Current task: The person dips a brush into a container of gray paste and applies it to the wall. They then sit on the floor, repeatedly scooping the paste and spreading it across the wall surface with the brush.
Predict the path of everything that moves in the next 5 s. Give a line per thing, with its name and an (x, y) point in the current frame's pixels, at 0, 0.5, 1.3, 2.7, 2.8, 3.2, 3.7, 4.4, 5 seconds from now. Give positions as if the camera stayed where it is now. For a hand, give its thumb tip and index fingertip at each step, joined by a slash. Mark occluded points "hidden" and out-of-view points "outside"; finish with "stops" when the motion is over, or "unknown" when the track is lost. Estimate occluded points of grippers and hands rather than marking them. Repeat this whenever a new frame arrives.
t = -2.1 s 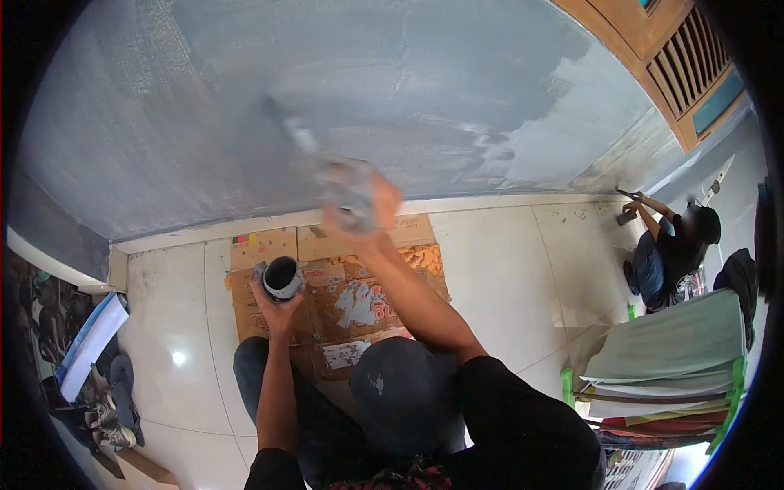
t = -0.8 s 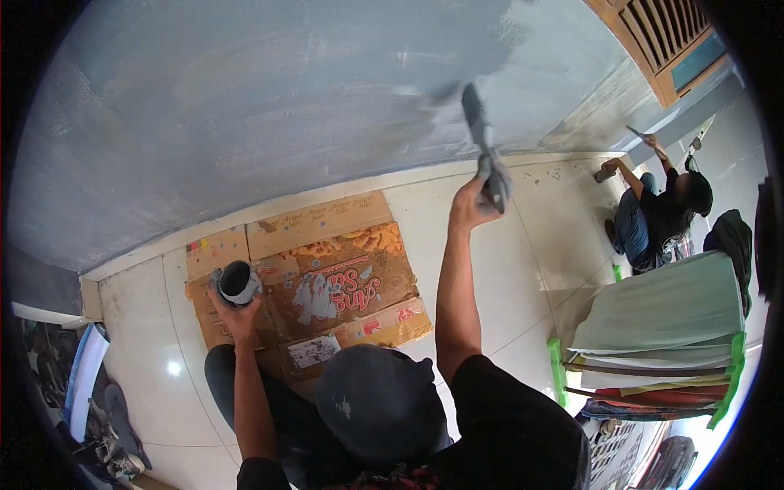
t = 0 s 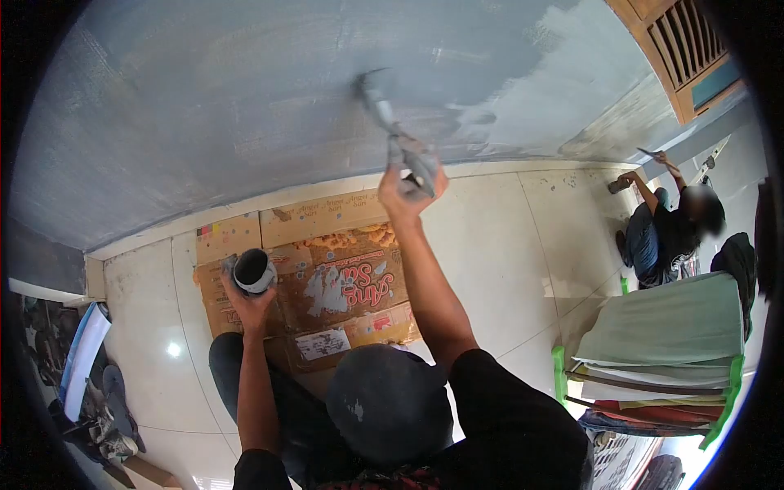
paintbrush with gray-coated handle: (393, 129) (354, 132) (184, 192) (286, 158) (366, 146) (306, 173) (483, 156) (500, 149) (451, 162)
right hand: (399, 148)/(404, 148) (349, 159)/(354, 151) (209, 205)/(203, 206) (296, 181)/(290, 175) (368, 162)/(369, 162) (322, 199)/(320, 187) (483, 166)/(489, 168) (498, 155)/(503, 158) (447, 173)/(453, 179)

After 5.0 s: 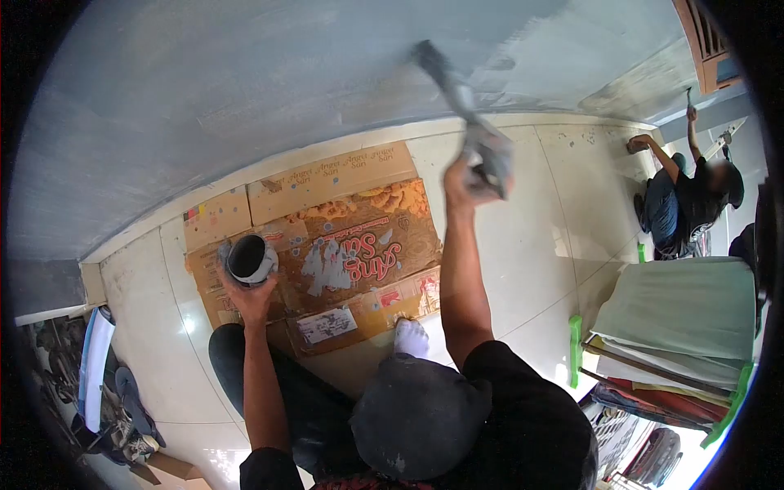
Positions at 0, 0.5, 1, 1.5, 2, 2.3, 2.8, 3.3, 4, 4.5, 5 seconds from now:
paintbrush with gray-coated handle: (469, 116) (501, 114) (476, 117) (464, 112) (412, 109) (542, 111) (515, 105) (546, 107) (481, 104) (341, 129) (283, 147)
right hand: (465, 131)/(473, 138) (499, 133)/(510, 135) (477, 136)/(484, 141) (471, 133)/(483, 136) (422, 130)/(424, 131) (538, 122)/(545, 127) (513, 124)/(522, 127) (546, 122)/(555, 127) (492, 116)/(493, 116) (336, 162)/(341, 150) (294, 185)/(294, 178)

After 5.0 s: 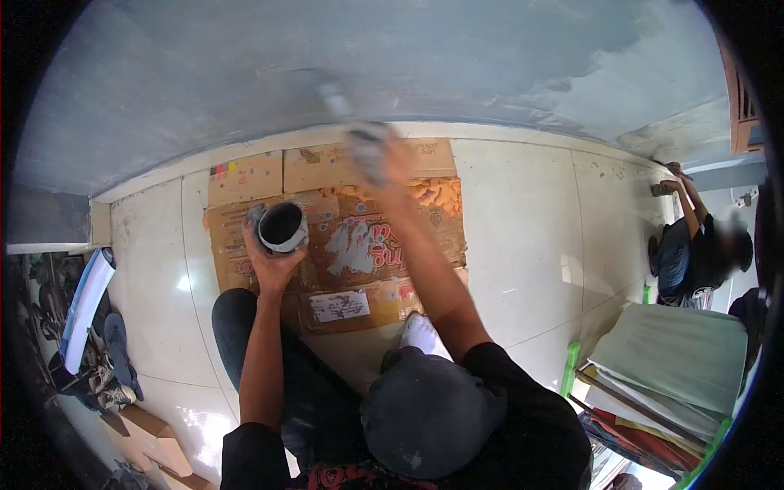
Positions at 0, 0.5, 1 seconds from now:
paintbrush with gray-coated handle: (345, 118) (506, 143) (259, 151)
small gray paint container: (282, 228) (284, 229) (266, 233)
left hand: (304, 242)/(260, 212) (305, 246)/(263, 214) (287, 246)/(245, 222)
right hand: (347, 158)/(352, 151) (502, 159)/(502, 156) (270, 179)/(263, 170)

